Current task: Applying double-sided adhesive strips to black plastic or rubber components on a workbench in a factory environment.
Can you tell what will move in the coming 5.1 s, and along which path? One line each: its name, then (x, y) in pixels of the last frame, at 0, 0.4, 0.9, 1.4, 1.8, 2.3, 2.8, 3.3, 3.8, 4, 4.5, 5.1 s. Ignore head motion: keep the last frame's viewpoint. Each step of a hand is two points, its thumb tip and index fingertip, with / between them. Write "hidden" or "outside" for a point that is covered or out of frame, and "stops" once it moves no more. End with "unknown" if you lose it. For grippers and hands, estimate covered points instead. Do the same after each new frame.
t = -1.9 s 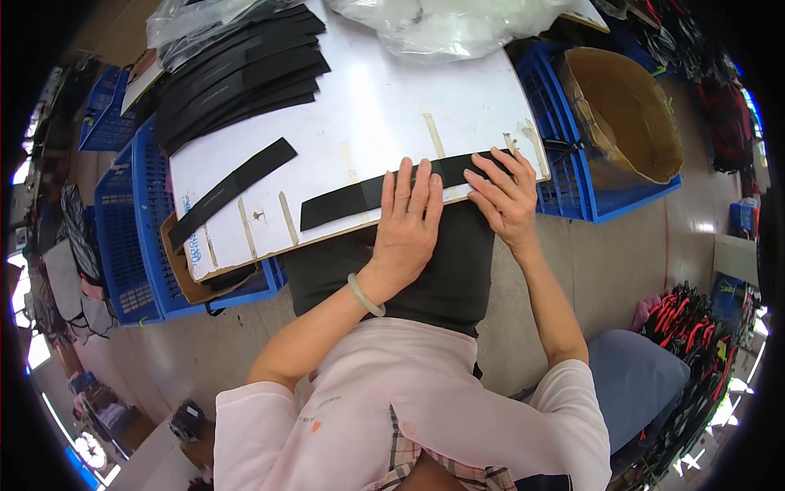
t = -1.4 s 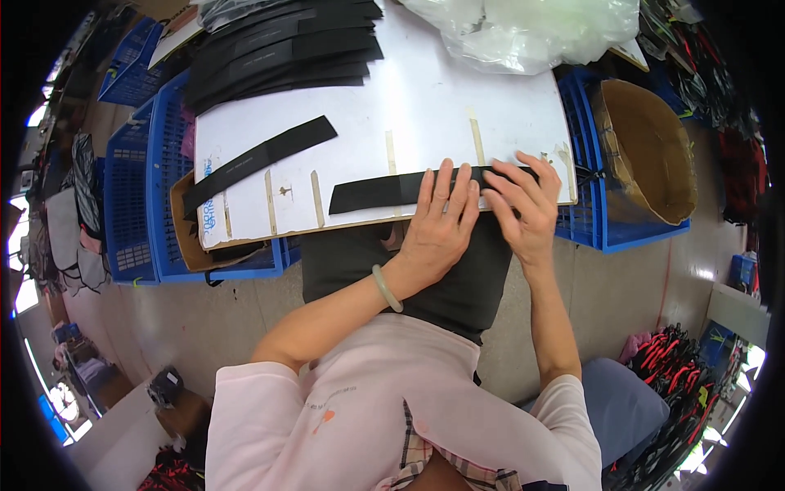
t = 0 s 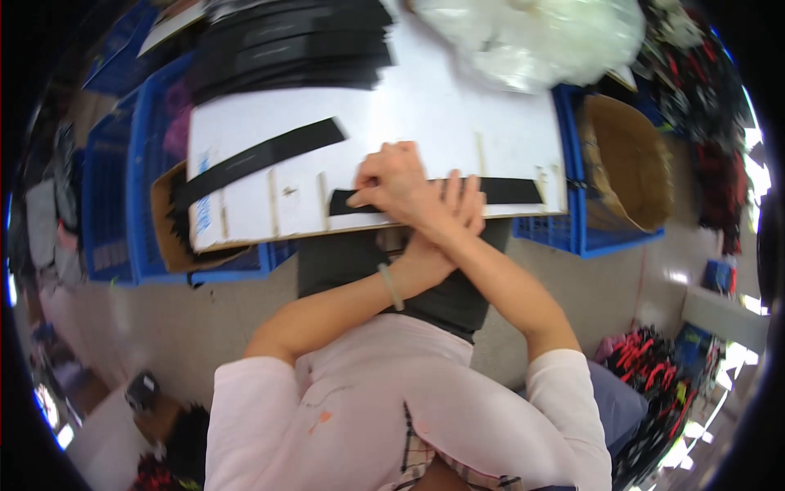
black fabric strip: (439, 194) (432, 190) (234, 162) (244, 159) stops
black fabric strip: hidden hidden (260, 55) (248, 77) (361, 100) (424, 117) (446, 95) (366, 128) (361, 139) (400, 136) (405, 142) (384, 127)
translucent white strip: hidden hidden hidden hidden hidden hidden hidden hidden (485, 37) (450, 89) (439, 136) (437, 135)
left hand: (472, 231)/(478, 195) (457, 229)/(468, 198) (250, 174)/(252, 151) (269, 146)/(265, 127) (343, 76)/(369, 70) (412, 72)/(422, 80) (401, 42)/(420, 41) (333, 57)/(354, 103) (361, 89)/(364, 125) (434, 103)/(430, 91) (452, 145)/(450, 126) (412, 115)/(418, 127)
right hand: (352, 204)/(365, 193) (367, 169)/(367, 157) (377, 77)/(375, 71) (313, 72)/(317, 64) (409, 148)/(413, 151) (444, 150)/(451, 138) (435, 148)/(466, 115) (468, 89)/(468, 89) (485, 45)/(488, 52) (476, 110)/(487, 109) (461, 175)/(470, 167) (445, 168)/(453, 149)

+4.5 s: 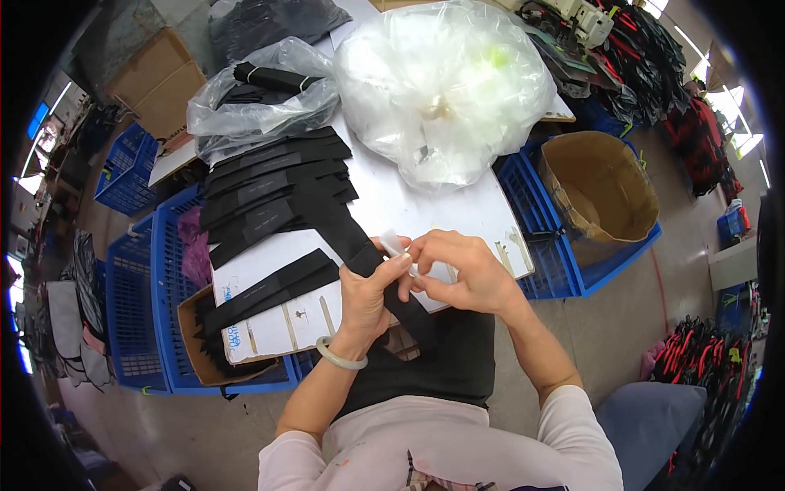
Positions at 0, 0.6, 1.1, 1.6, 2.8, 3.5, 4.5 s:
black fabric strip: (372, 268) (355, 262) (353, 272) (352, 268) (339, 267) (367, 275) (426, 286)
translucent white strip: (400, 254) (396, 255) (407, 292) (402, 286) hidden hidden hidden
left hand: (409, 259)/(408, 242) (374, 246)/(382, 252) (303, 217)/(330, 246) (292, 223)/(326, 243) (319, 237)/(353, 258) (364, 256)/(398, 236) (420, 326)/(430, 290)
right hand: (424, 278)/(428, 271) (407, 278)/(410, 262) (410, 306)/(424, 297) (407, 304)/(422, 290) (399, 320)/(393, 296) (420, 295)/(423, 287) (469, 298)/(462, 277)

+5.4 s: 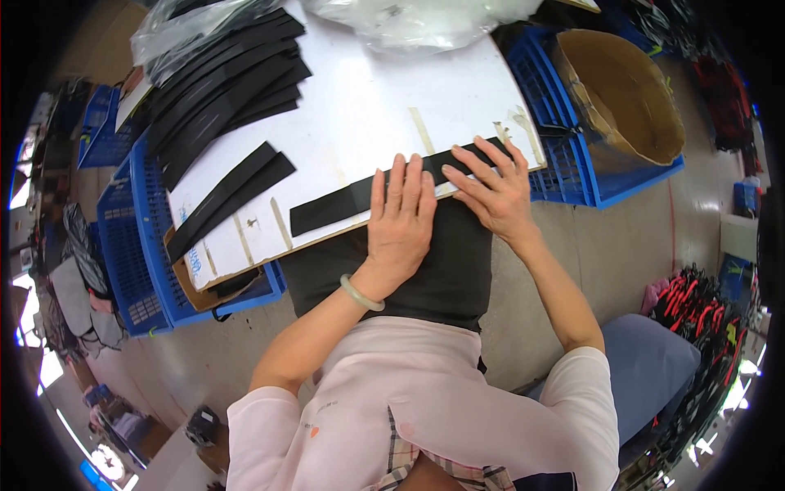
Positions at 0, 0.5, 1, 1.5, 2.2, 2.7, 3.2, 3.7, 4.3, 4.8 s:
black fabric strip: (399, 183) (394, 184) (395, 186) (396, 183) (392, 187) (380, 186) (271, 221) (210, 214) (205, 204) (205, 204)
black fabric strip: (210, 119) (210, 119) (210, 119) (210, 119) (210, 119) (210, 119) (210, 119) (214, 135) (264, 137) (314, 103)
left hand: (422, 206)/(426, 175) (423, 204)/(426, 176) (431, 206)/(430, 179) (436, 204)/(431, 178) (449, 197)/(440, 168) (450, 203)/(439, 175) (316, 224)/(307, 209) (243, 209)/(226, 192) (245, 113)/(274, 103) (246, 79)/(286, 59)
right hand: (457, 194)/(448, 170) (458, 193)/(448, 171) (463, 191)/(456, 168) (465, 188)/(456, 167) (335, 215)/(330, 203) (320, 215)/(324, 203) (370, 95)/(362, 94) (231, 127)/(222, 117) (336, 166)/(341, 168) (353, 147)/(371, 113)

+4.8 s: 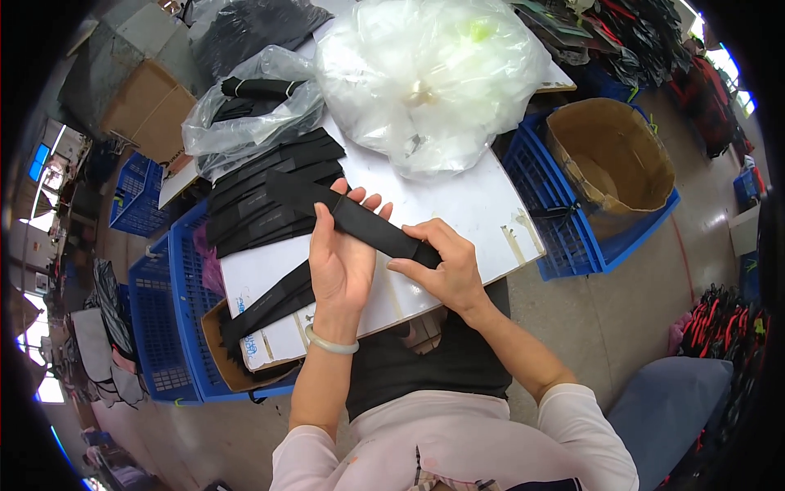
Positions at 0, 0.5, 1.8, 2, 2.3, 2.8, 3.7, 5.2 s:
black fabric strip: (368, 226) (325, 305) (346, 270) (356, 274) (358, 276) (355, 282) (355, 282) (357, 289)
translucent white strip: hidden hidden (390, 255) (404, 265) (408, 278) (395, 277) (408, 310) hidden
left hand: (317, 204)/(344, 189) (295, 273)/(316, 296) (372, 253)/(381, 238) (395, 267)/(396, 245) (402, 277)/(400, 260) (397, 274)/(398, 275) (306, 241)/(342, 265) (339, 282)/(388, 275)
right hand: (399, 260)/(411, 234) (418, 203)/(420, 204) (424, 246)/(422, 244) (414, 260)/(410, 255) (411, 279)/(408, 271) (403, 297)/(407, 287) (399, 312)/(415, 304) (419, 301)/(420, 289)

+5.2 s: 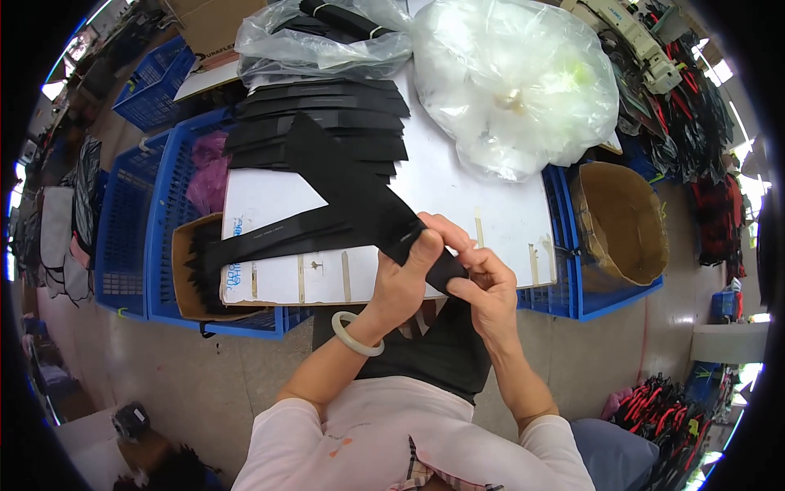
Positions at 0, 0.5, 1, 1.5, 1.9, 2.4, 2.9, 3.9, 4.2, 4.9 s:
black fabric strip: (415, 248) (436, 270) (438, 270) (438, 269) (438, 269) (438, 268) (434, 272) (441, 270) (420, 290) (294, 240)
left hand: (415, 233)/(452, 245) (435, 307)/(456, 268) (446, 303)/(472, 270) (455, 296)/(471, 269) (461, 294)/(469, 273) (462, 293)/(470, 270) (449, 298)/(467, 270) (461, 297)/(477, 272) (459, 312)/(466, 293) (312, 250)/(305, 228)
right hand: (453, 282)/(458, 270) (483, 288)/(485, 273) (487, 291)/(491, 269) (488, 290)/(492, 269) (489, 290)/(492, 270) (488, 288)/(492, 268) (504, 268)/(515, 256) (515, 265)/(523, 251) (531, 245)/(537, 240) (330, 162)/(328, 151)

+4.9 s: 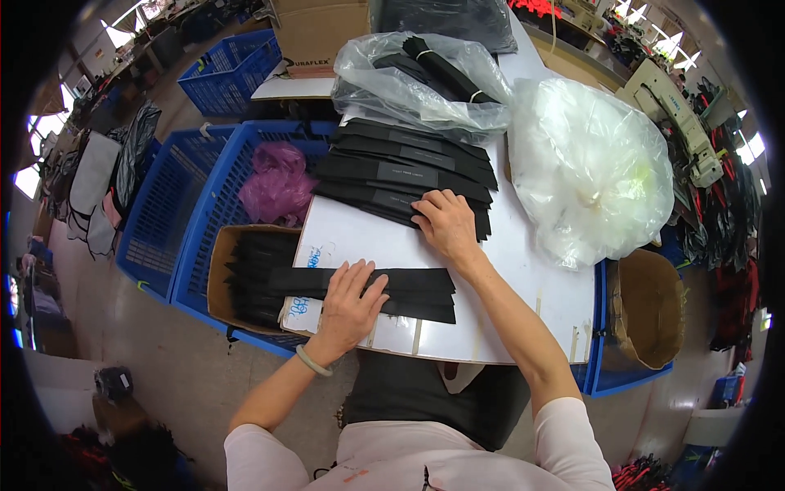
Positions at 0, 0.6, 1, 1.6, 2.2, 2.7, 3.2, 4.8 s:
black fabric strip: (364, 284) (362, 266) stops
black fabric strip: (399, 200) (461, 275) (501, 281) (482, 291) (471, 304) (465, 315) (473, 321) (476, 322)
left hand: (383, 298)/(383, 277) (460, 265)/(470, 265) (490, 254)/(499, 241) (477, 240)/(477, 273) (472, 266)/(472, 292) (469, 278)/(469, 301) (475, 286)/(475, 309) (458, 254)/(469, 281)
right hand: (416, 218)/(417, 207) (488, 319)/(495, 317) (503, 312)/(519, 303) (515, 301)/(516, 293) (574, 221)/(573, 225) (569, 215)/(575, 220) (579, 218)/(581, 221) (506, 360)/(519, 357)

